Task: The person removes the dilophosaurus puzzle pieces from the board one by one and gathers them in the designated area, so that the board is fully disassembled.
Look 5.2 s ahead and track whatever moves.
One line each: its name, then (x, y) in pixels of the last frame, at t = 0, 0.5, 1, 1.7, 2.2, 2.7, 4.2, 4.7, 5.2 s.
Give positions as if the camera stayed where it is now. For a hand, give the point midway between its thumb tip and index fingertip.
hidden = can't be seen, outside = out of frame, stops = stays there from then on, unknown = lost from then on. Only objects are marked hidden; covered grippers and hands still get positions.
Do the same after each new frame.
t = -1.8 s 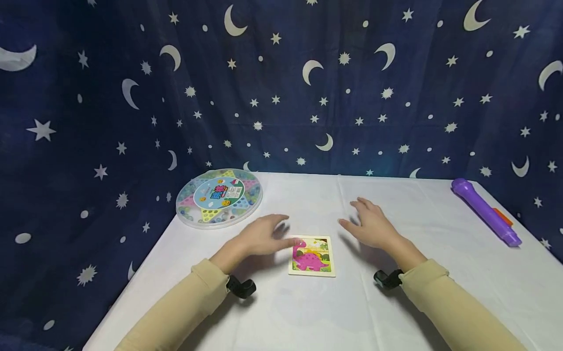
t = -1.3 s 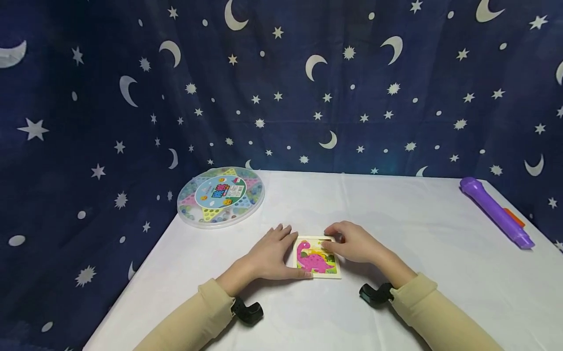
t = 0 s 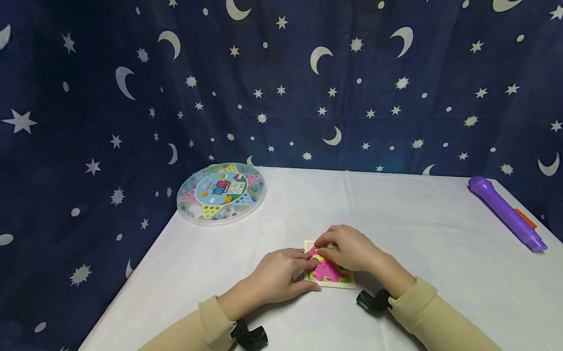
dinosaur puzzle board: (330, 265) (330, 265) (330, 264) (330, 265) (330, 264) (329, 264) (308, 254) stops
pink dinosaur head puzzle piece: (314, 251) (314, 250) (315, 250) (315, 249) (320, 240) (335, 228) (338, 224) (340, 226) hidden
left hand: (322, 278) (323, 279) (323, 280) (323, 280) (322, 281) (323, 279) (300, 269) (300, 267) (304, 267)
right hand: (319, 253) (317, 253) (318, 252) (314, 250) (322, 237) (339, 225) (344, 222) (345, 219) (327, 225)

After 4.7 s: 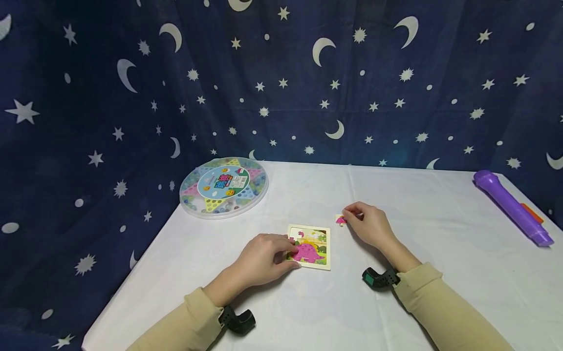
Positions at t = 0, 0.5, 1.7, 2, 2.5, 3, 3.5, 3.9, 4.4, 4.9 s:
cream puzzle piece with pink tab: (307, 234) (307, 234) (304, 231) (304, 231) (306, 231) (304, 231) (306, 230) (307, 231) (307, 232) (311, 220)
right hand: (347, 213) (328, 219) (307, 233) (306, 233) (306, 235) (306, 236) (307, 235) (305, 234) (306, 233) (312, 221)

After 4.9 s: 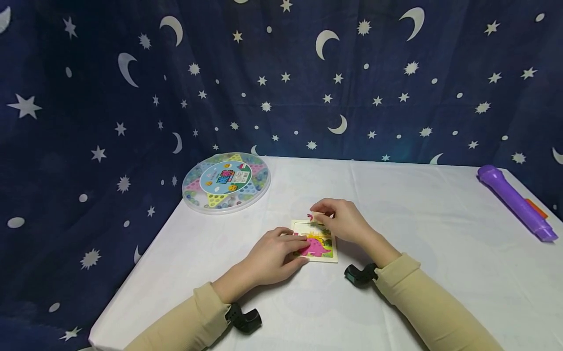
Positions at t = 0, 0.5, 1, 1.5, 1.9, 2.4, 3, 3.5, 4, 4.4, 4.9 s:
cream puzzle piece with pink tab: (315, 216) (338, 211) (362, 213) (363, 215) (362, 216) (364, 217) stops
right hand: (315, 217) (342, 212) (365, 210) (367, 214) (367, 212) (348, 211) (317, 226) stops

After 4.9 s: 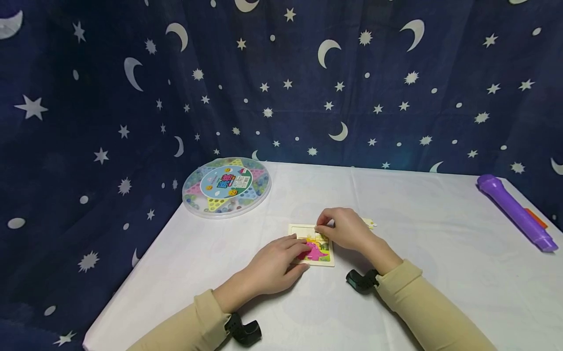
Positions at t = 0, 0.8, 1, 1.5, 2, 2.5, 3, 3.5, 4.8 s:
green foliage corner puzzle piece: (324, 233) (322, 233) (322, 233) (339, 227) (368, 222) (388, 226) stops
left hand: (311, 258) (319, 258) (318, 258) (315, 257) (308, 254) (297, 245) stops
right hand: (320, 231) (323, 234) (324, 233) (340, 222) (370, 218) (388, 224) (391, 223) (393, 221) (309, 240)

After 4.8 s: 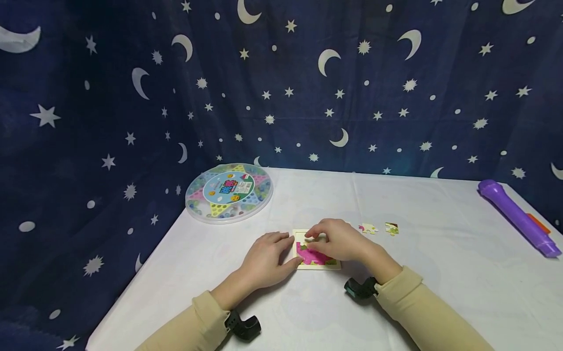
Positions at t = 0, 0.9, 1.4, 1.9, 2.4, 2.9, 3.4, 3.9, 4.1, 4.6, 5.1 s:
dinosaur puzzle board: (316, 251) (316, 251) (315, 251) (315, 250) (314, 250) (315, 251) (315, 250) (307, 243) stops
pink and green neck puzzle piece: (302, 248) (301, 248) (301, 248) (302, 246) (302, 246) (302, 247) (311, 238) (334, 234) (341, 238) (346, 244) (346, 245)
right hand: (310, 244) (306, 250) (308, 250) (309, 248) (307, 249) (307, 249) (316, 242) (339, 234) (347, 239) stops

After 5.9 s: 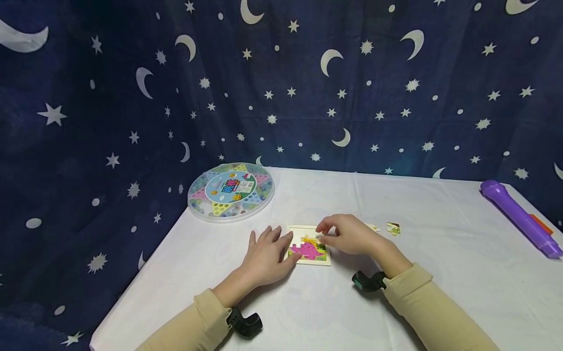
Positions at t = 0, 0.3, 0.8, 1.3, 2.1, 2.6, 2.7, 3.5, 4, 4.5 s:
pink and yellow puzzle piece: (309, 244) (309, 244) (309, 244) (311, 244) (310, 243) (309, 242) (309, 242) (310, 242) (311, 243) (334, 241)
right hand: (321, 239) (316, 240) (312, 244) (311, 246) (311, 244) (310, 242) (311, 242) (310, 241) (313, 238) (336, 235)

